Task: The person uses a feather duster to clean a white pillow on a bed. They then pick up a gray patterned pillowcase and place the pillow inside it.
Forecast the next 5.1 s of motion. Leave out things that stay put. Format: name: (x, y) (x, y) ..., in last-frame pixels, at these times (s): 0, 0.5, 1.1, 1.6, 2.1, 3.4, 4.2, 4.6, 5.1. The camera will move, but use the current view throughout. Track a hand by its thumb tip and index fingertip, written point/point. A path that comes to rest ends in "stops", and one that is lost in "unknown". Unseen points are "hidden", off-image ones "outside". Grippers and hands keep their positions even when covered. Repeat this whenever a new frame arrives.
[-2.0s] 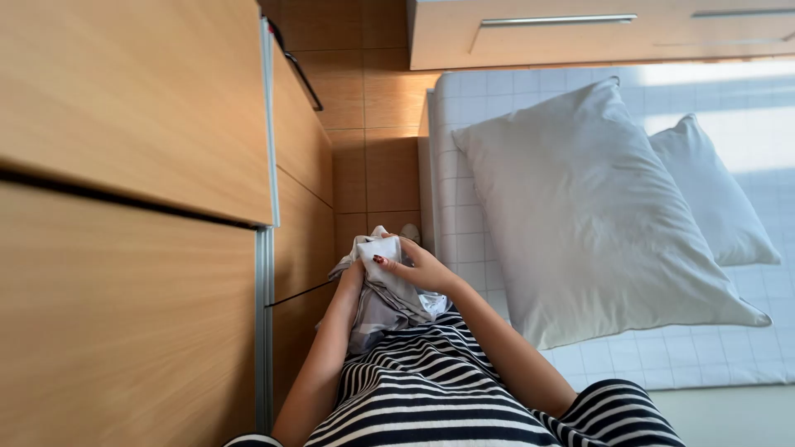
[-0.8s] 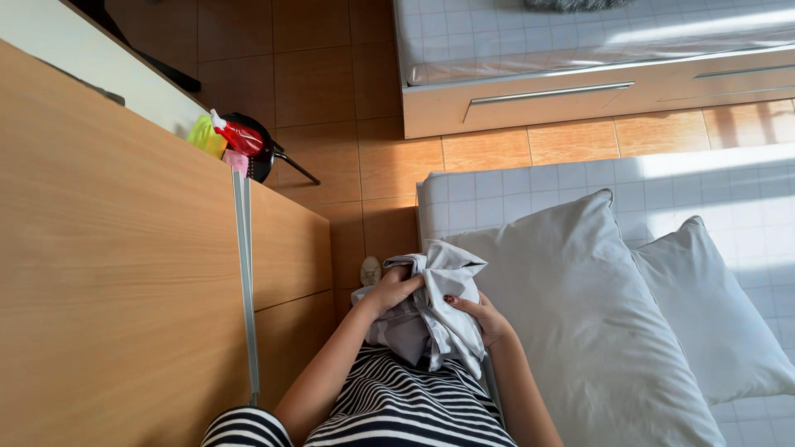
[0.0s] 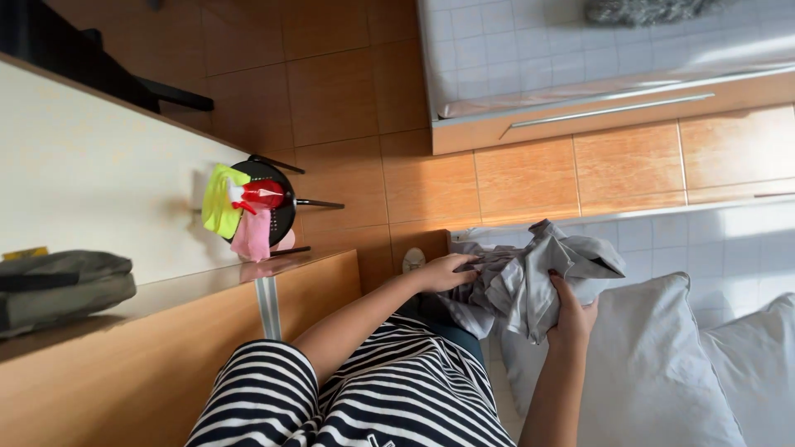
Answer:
gray patterned pillowcase: (522, 281) (488, 237) (498, 264) (536, 238) (615, 102) (499, 99) stops
gray feather duster: (652, 11) (652, 11) (652, 11) (652, 11) (652, 11) (655, 65) (584, 244) (483, 230) (543, 239)
left hand: (478, 275)/(479, 256) (469, 265)/(465, 263) (504, 237)/(492, 247) (537, 216)/(546, 234) (599, 101)/(602, 113) (575, 88)/(585, 57) (487, 203)/(491, 200) (436, 149)/(447, 128) (443, 149)/(437, 141)
right hand: (553, 276)/(575, 266) (513, 242)/(550, 250) (540, 271)/(527, 265) (593, 227)/(576, 220) (686, 104)/(696, 108) (582, 201)/(577, 200) (605, 284)/(648, 268) (506, 296)/(501, 316) (465, 296)/(447, 314)

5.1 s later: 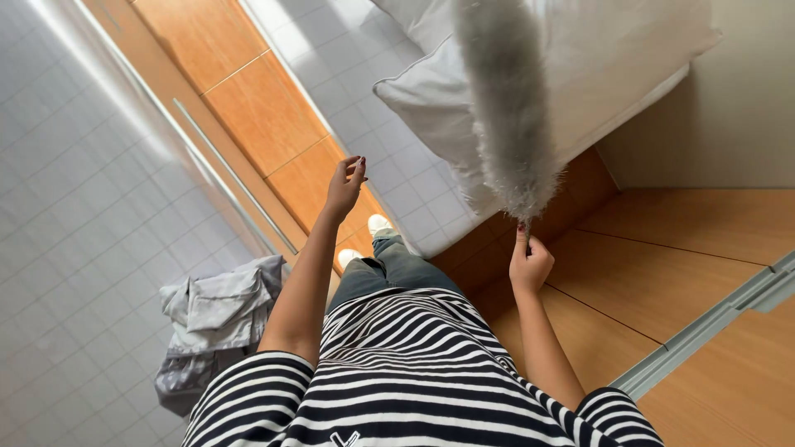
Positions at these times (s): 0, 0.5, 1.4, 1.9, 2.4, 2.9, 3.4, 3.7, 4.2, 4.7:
gray feather duster: (509, 112) (603, 123) (781, 377) outside hidden outside hidden outside outside outside
large white pillow: (565, 87) (565, 87) (601, 252) (625, 217) outside outside outside outside outside hidden
left hand: (361, 164)/(357, 158) (357, 142)/(333, 153) (414, 182)/(409, 176) (363, 85)/(359, 77) outside (431, 40)/(365, 31) (441, 46)/(368, 50) (458, 54)/(385, 59) (464, 51)/(389, 57) (500, 109)/(426, 108)
right hand: (521, 227)/(527, 253) (520, 185)/(515, 191) (671, 323)/(657, 330) outside/(779, 311) outside outside outside outside outside outside

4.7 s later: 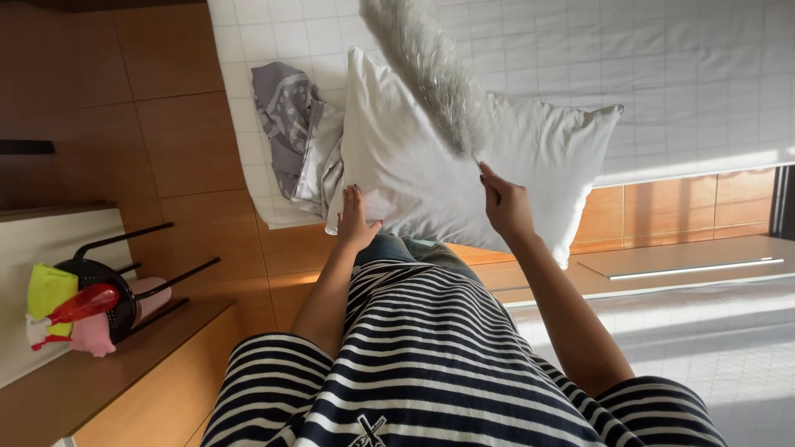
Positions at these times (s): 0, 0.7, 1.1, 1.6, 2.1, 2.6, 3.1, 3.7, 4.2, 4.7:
gray feather duster: (432, 77) (408, 180) (478, 103) (436, 142) (409, 230) (609, 157) (650, 158) (777, 91) (428, 118) (431, 100)
large white pillow: (472, 168) (459, 173) (459, 173) (459, 173) (459, 173) (481, 85) (571, 56) (659, 34) outside outside
left hand: (382, 221)/(355, 185) (358, 262)/(340, 254) (348, 282)/(346, 272) (328, 250)/(330, 255) (326, 193)/(328, 199) (362, 159)/(339, 161) (369, 136)/(363, 143) (390, 91)/(392, 94) (370, 85)/(384, 87) (358, 80)/(365, 93)
right hand: (490, 181)/(484, 163) (503, 235)/(488, 222) (524, 209)/(518, 196) (512, 248)/(506, 232) (493, 285)/(487, 275) (565, 247)/(561, 269) (582, 207)/(579, 219) (741, 114)/(714, 125) (523, 225)/(516, 194) (496, 225)/(494, 198)

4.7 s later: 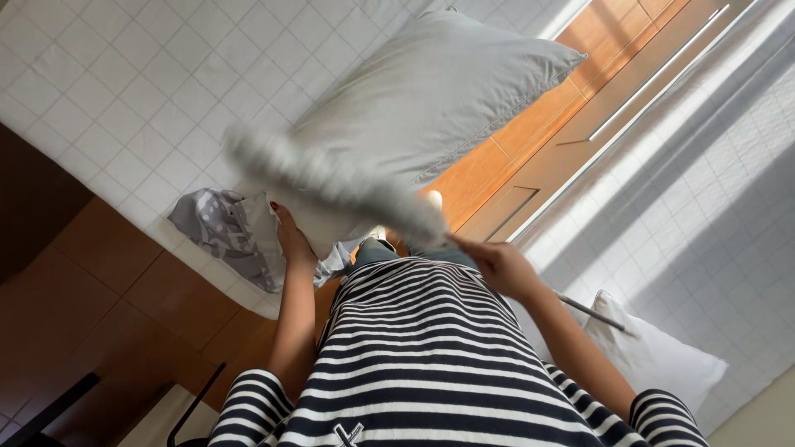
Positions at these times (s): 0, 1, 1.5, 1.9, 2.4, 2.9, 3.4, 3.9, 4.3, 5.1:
gray feather duster: (345, 189) (524, 104) (375, 175) (437, 82) (559, 123) (481, 134) (432, 105) (596, 118) (360, 164) (465, 111)
large white pillow: (416, 118) (377, 161) (411, 136) (396, 147) (389, 146) (388, 151) (402, 151) (372, 144) (375, 133) (363, 142)
left hand: (275, 207)/(292, 201) (303, 220)/(315, 222) (307, 224)/(319, 233) (308, 225)/(319, 228) (316, 228)/(324, 234) (309, 230)/(319, 241) (289, 220)/(296, 225) (297, 240)/(277, 232) (322, 204)/(286, 193) (322, 201)/(291, 185)
right hand: (473, 255)/(455, 236) (566, 210)/(564, 192) (486, 228)/(471, 211) (491, 194)/(485, 169) (559, 213)/(560, 198) (534, 235)/(531, 212) (491, 220)/(487, 198) (559, 201)/(563, 186) (463, 221)/(449, 202) (517, 211)/(514, 193)

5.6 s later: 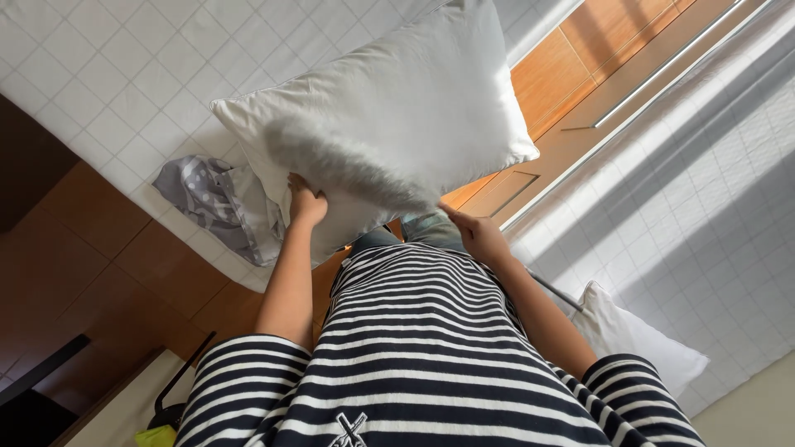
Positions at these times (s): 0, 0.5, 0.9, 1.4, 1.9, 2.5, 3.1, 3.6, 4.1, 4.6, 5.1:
gray feather duster: (354, 169) (444, 75) (551, 59) (494, 88) (413, 147) (340, 172) (349, 222) (318, 190) (316, 210) (323, 229) (352, 193)
large white pillow: (385, 124) (379, 132) (376, 133) (372, 133) (382, 130) (401, 121) (412, 112) (408, 117) (414, 115) (420, 107) (411, 99)
left hand: (320, 190)/(289, 171) (312, 196)/(292, 176) (314, 196)/(291, 177) (316, 197)/(294, 175) (320, 199)/(297, 175) (327, 213)/(295, 196) (344, 237)/(334, 231) (347, 237)/(344, 229) (346, 236)/(350, 226) (352, 237)/(355, 233) (341, 236)/(336, 226)
right hand: (457, 227)/(438, 205) (494, 183)/(490, 160) (548, 144)/(551, 123) (516, 196)/(516, 172) (497, 225)/(490, 202) (449, 225)/(427, 202) (455, 234)/(429, 215) (423, 211)/(400, 197) (421, 221)/(393, 209) (432, 235)/(409, 222) (464, 228)/(440, 211)

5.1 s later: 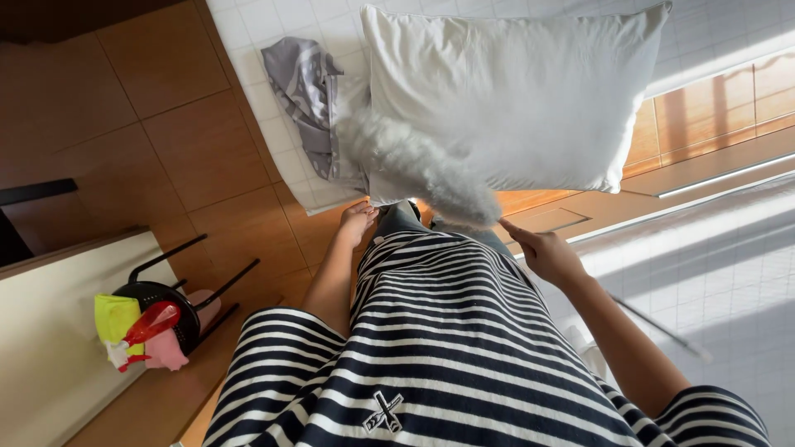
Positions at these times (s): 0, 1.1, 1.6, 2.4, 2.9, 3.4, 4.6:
gray feather duster: (422, 168) (397, 168) (393, 142) (626, 111) (602, 155) (465, 56) (568, 120)
large white pillow: (509, 102) (485, 87) (485, 87) (471, 76) (470, 67) (516, 45) (491, 67)
left hand: (371, 211)/(368, 200) (366, 251)/(363, 236) (362, 252)/(359, 235) (356, 149)/(336, 148) (363, 128)/(351, 156) (364, 78)/(378, 89) (326, 89)/(343, 94)
right hand: (519, 238)/(502, 214) (514, 210)/(483, 193) (501, 201)/(479, 181) (582, 212)/(570, 216) (568, 227)/(557, 226) (487, 202)/(486, 196) (521, 214)/(514, 210)

